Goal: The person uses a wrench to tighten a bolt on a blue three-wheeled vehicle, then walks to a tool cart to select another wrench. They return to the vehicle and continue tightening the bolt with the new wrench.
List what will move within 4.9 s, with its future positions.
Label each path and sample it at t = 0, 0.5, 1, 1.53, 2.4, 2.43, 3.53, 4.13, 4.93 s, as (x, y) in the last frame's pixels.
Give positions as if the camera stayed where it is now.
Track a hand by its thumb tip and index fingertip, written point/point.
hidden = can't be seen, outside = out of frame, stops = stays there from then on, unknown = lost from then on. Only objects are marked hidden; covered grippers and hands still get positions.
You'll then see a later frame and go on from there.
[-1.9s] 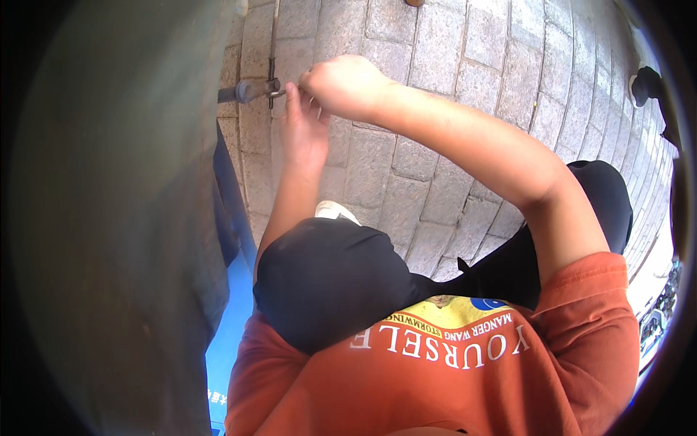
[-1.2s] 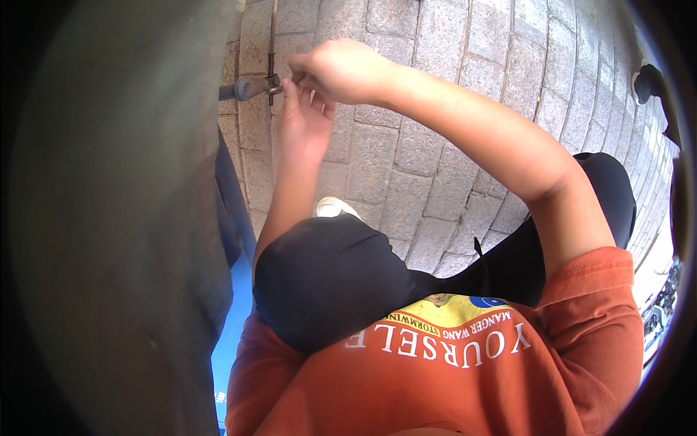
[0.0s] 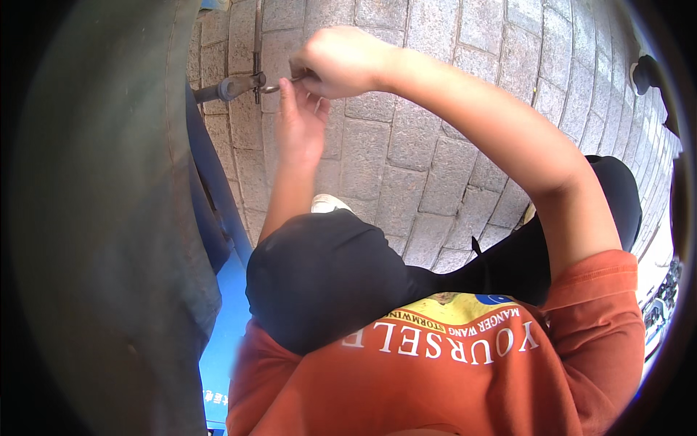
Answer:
silver open-end wrench: (290, 82) hidden hidden hidden (270, 83) (271, 83) (287, 81) stops
left hand: (279, 80)/(301, 73) (264, 85)/(280, 82) (238, 110)/(238, 100) (250, 99)/(248, 93) (247, 93)/(247, 90) (246, 93)/(247, 90) (280, 86)/(281, 81) (248, 111)/(250, 103) (250, 99)/(264, 93)
right hand: (311, 80)/(309, 75) (291, 90)/(291, 81) (254, 99)/(243, 95) (256, 90)/(249, 87) (289, 80)/(282, 73) (289, 79)/(284, 71) (303, 86)/(306, 75) (270, 82)/(263, 78) (298, 82)/(299, 76)

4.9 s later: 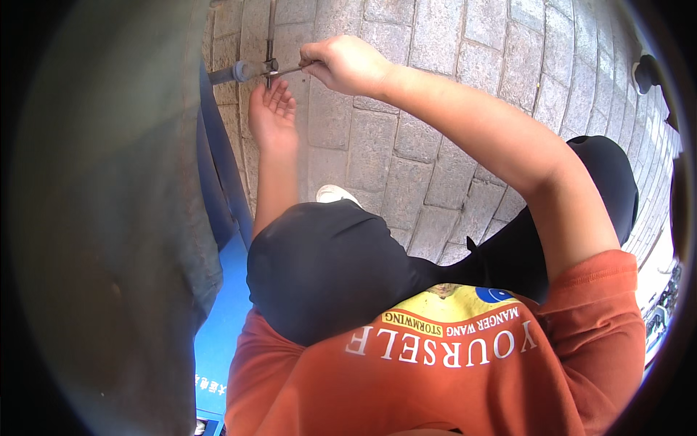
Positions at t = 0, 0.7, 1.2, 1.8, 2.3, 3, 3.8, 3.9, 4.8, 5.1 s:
silver open-end wrench: (296, 69) (282, 69) (296, 70) (297, 71) (334, 92) (336, 101) (340, 92) (349, 93) (468, 249) (547, 368)
left hand: (262, 85)/(276, 80) (278, 68)/(293, 63) (292, 66)/(307, 66) (294, 65)/(308, 65) (318, 83)/(321, 79) (277, 102)/(281, 96) (268, 155)/(284, 139) (268, 169)/(287, 151) (424, 290)/(417, 259) (471, 395)/(470, 374)
right hand: (310, 69)/(311, 63) (304, 73)/(306, 70) (307, 74)/(314, 66) (309, 75)/(312, 67) (333, 91)/(338, 96) (338, 102)/(337, 109) (348, 103)/(338, 98) (356, 101)/(346, 96) (481, 260)/(466, 261) (551, 374)/(542, 370)

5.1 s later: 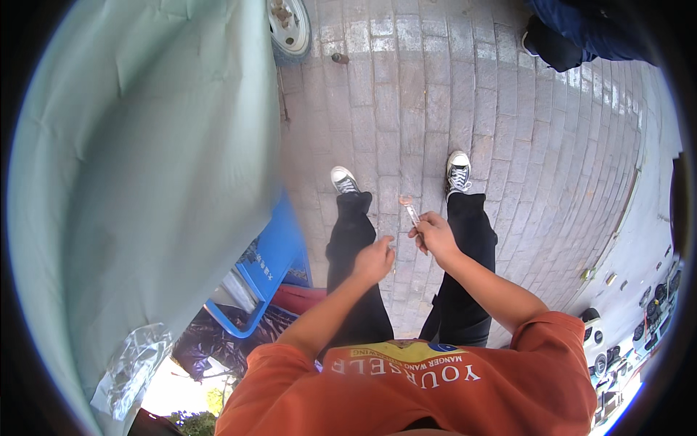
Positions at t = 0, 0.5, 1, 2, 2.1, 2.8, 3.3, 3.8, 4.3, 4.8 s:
silver open-end wrench: (415, 220) (457, 293) (593, 306) (642, 299) (659, 280) hidden hidden hidden hidden hidden
left hand: (392, 250)/(389, 238) (395, 288)/(393, 269) (583, 330)/(592, 304) unknown
right hand: (417, 223)/(415, 223) (455, 302)/(451, 297) (590, 310)/(588, 305) (644, 297)/(643, 294) (661, 276)/(661, 274) unknown

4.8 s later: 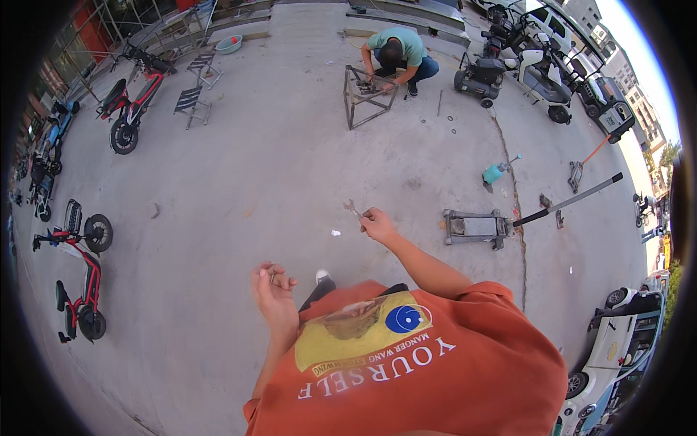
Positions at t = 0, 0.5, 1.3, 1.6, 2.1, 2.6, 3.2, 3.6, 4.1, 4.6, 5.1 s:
silver open-end wrench: (358, 214) (386, 159) (335, 45) (321, 20) outside outside outside outside outside outside outside
left hand: (260, 271)/(268, 263) (240, 87)/(244, 89) (267, 6)/(268, 8) outside/(279, 1) outside outside outside outside outside outside outside
right hand: (364, 219)/(364, 220) (384, 158)/(384, 163) (333, 44)/(333, 47) (320, 20)/(321, 21) outside outside outside outside outside outside outside

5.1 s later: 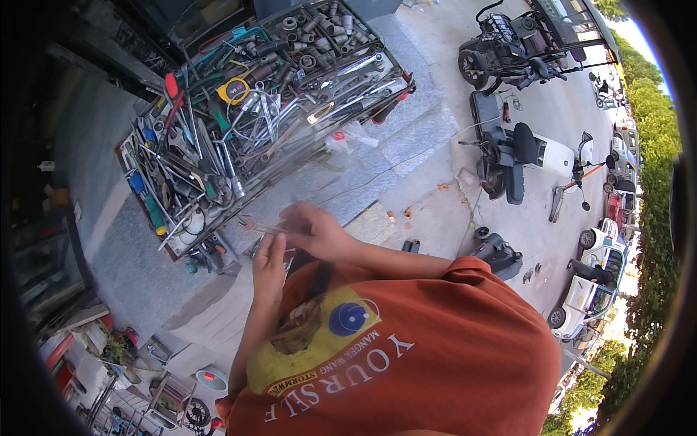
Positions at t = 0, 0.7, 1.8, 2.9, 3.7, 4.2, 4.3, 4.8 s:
silver open-end wrench: (268, 230) (246, 239) (264, 220) (276, 222) (274, 224) (273, 222) (274, 223) (273, 232)
left hand: (278, 235)/(287, 228) (244, 237)/(253, 231) (256, 218)/(262, 213) (266, 220)/(273, 215) (264, 224)/(271, 218) (267, 221)/(273, 216) (267, 222)/(274, 217) (267, 230)/(275, 225)
right hand: (290, 237)/(286, 217) (335, 172)/(333, 168) (382, 78)/(383, 67) (379, 80)/(366, 71) (369, 76)/(362, 71) (343, 81)/(335, 78) (340, 83)/(330, 79) (325, 97)/(317, 86)

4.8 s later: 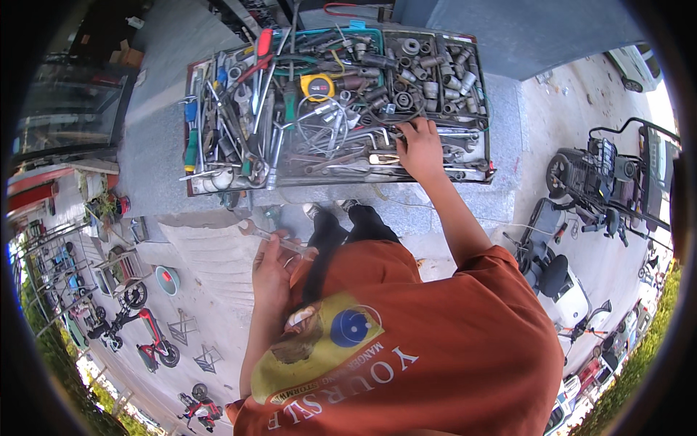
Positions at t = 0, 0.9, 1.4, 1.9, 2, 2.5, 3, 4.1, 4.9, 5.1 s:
silver open-end wrench: (277, 240) (267, 245) (250, 248) (221, 250) (214, 250) (213, 251) (214, 246) (218, 250) (222, 245) (220, 244)
slim small metal wrench: hidden hidden (347, 158) (231, 162) (227, 163) (236, 160) stops
long combination wrench: hidden (234, 125) (234, 125) (234, 125) (234, 125) (234, 125) (234, 125) (231, 112) (237, 110) (232, 118)
left hand: (272, 237)/(282, 235) (261, 241)/(272, 238) (243, 245)/(254, 242) (216, 246)/(225, 243) (210, 246)/(218, 243) (210, 247)/(216, 244) (209, 243)/(220, 238) (213, 248)/(224, 242) (217, 241)/(225, 236) (217, 242)/(225, 237)
right hand: (402, 141)/(400, 126) (405, 138)/(407, 127) (363, 144)/(364, 138) (251, 173)/(252, 165) (237, 170)/(238, 160) (231, 154)/(234, 146) (270, 100)/(270, 87) (239, 122)/(251, 114) (270, 90)/(268, 93) (267, 95)/(265, 98)

